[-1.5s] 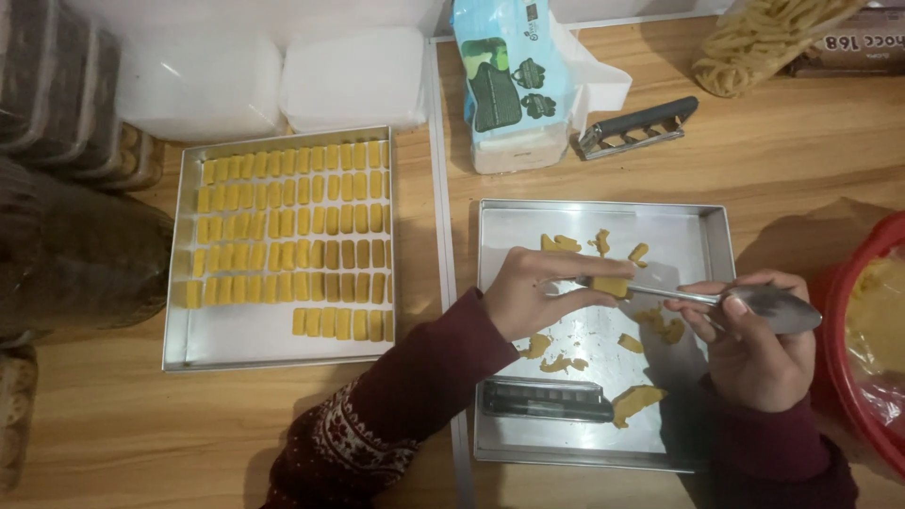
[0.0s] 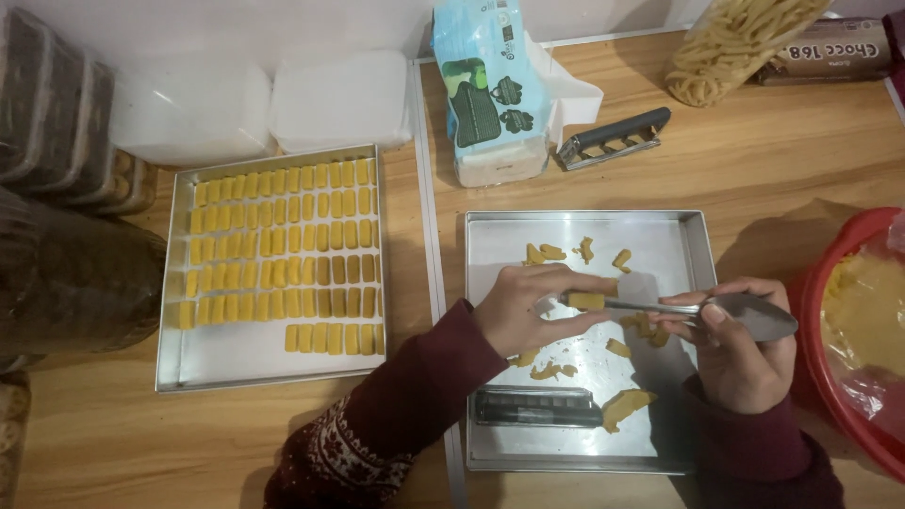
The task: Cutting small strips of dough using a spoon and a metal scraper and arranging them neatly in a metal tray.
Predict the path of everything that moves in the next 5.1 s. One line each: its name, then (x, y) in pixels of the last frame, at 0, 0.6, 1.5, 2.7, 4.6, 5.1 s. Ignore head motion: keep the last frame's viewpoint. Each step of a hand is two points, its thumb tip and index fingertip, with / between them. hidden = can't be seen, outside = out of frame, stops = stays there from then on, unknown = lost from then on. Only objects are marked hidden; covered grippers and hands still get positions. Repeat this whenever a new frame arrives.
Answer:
metal spoon: (684, 310) (699, 303) (700, 306) (711, 315) hidden hidden
small yellow dough strip: (587, 301) (607, 298) (613, 316) (625, 348) hidden hidden
left hand: (603, 326)/(610, 284) (601, 315)/(611, 285) (601, 306)/(625, 294) (586, 308)/(616, 302) (210, 468)/(187, 450) (143, 481)/(123, 490)
right hand: (709, 313)/(720, 297) (731, 301)/(747, 287) (728, 294)/(738, 279) (730, 290)/(741, 279) unknown

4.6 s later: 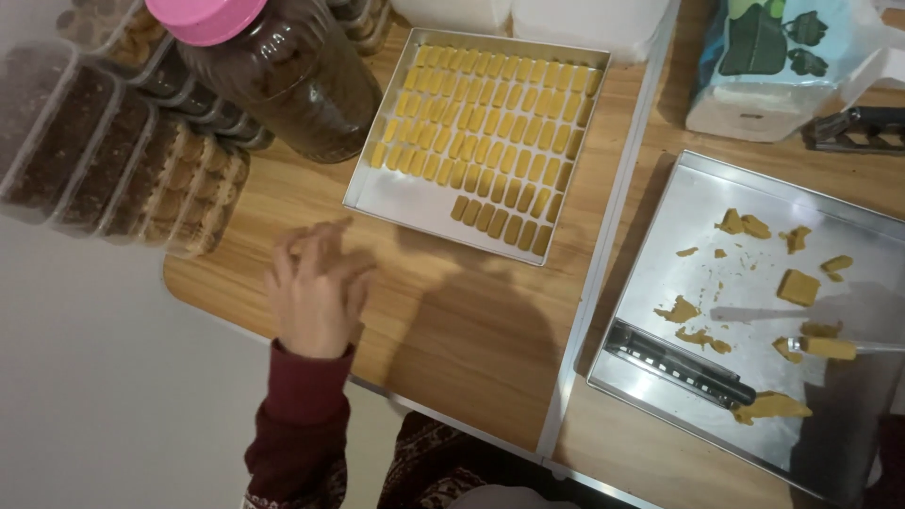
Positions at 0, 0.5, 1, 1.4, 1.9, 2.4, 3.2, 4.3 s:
small yellow dough strip: hidden hidden (825, 358) (813, 367) (808, 383) (825, 371) (825, 301) (834, 312)
left hand: (372, 276)/(362, 253) (315, 265)/(299, 266) (339, 213)/(305, 204) (596, 227)/(610, 201) (804, 412)/outside (822, 400)/(874, 374) (835, 323)/(852, 292) (829, 333)/(866, 307)

